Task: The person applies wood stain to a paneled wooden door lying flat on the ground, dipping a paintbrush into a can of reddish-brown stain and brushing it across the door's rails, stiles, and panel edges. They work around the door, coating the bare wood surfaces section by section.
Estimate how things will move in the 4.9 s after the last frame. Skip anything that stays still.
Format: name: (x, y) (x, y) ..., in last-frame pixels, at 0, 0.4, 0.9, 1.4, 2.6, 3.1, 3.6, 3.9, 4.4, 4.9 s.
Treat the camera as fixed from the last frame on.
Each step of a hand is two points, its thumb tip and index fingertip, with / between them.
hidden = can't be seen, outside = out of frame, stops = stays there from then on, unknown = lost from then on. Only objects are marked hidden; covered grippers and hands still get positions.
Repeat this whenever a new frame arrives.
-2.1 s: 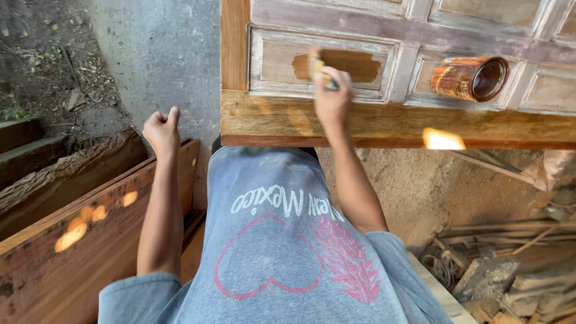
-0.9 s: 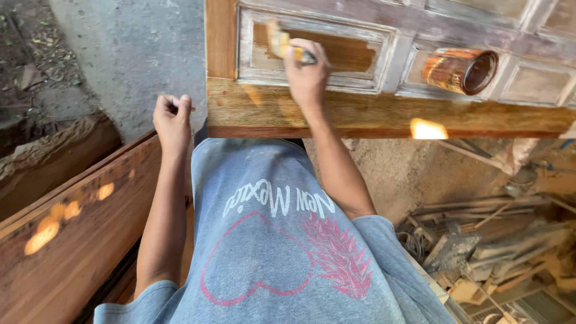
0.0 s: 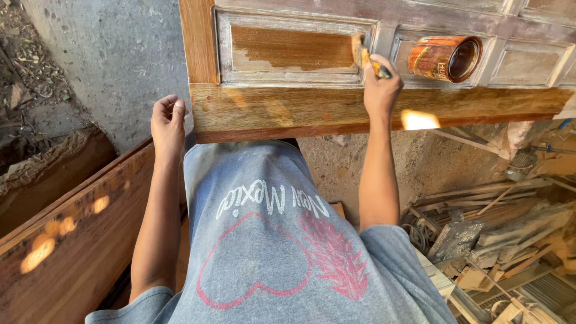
yellow-handled paintbrush: (367, 59) (365, 73) (345, 77) (264, 53) hidden (247, 30) (247, 30) (251, 38) (248, 37) (244, 36)
left hand: (180, 103)/(176, 98) (183, 102)/(182, 99) (185, 100)/(189, 98) (195, 101)/(194, 97) stops
right hand: (372, 60)/(376, 54) (365, 79)/(369, 75) (345, 76)/(348, 73) (264, 55)/(266, 48) (218, 12)/(229, 28) (247, 24)/(250, 33) (241, 27)/(243, 31) (249, 39)/(249, 39) unknown

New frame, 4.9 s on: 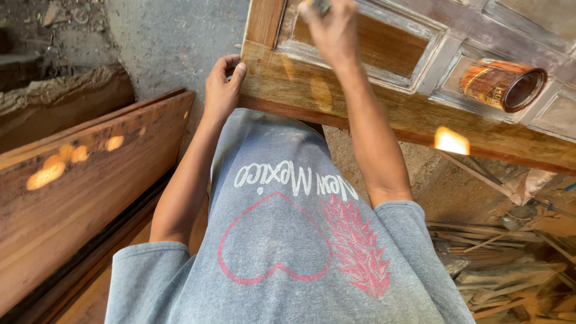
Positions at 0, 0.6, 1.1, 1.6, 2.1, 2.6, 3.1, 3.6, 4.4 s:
yellow-handled paintbrush: (315, 6) (298, 41) (295, 33) (349, 47) (291, 36) (399, 68) (341, 83) (285, 66) (306, 70)
right hand: outside (305, 24)/(304, 26) (301, 34)/(306, 28) (346, 55)/(354, 51) (300, 34)/(307, 34) (383, 71)/(392, 64) (335, 84)/(334, 79) (301, 68)/(288, 63) (310, 74)/(307, 70)

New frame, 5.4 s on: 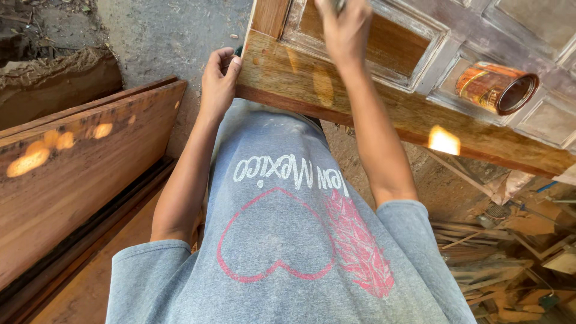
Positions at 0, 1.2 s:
yellow-handled paintbrush: (334, 5) (334, 39)
right hand: (312, 0)/(314, 8) (337, 44)/(339, 39)

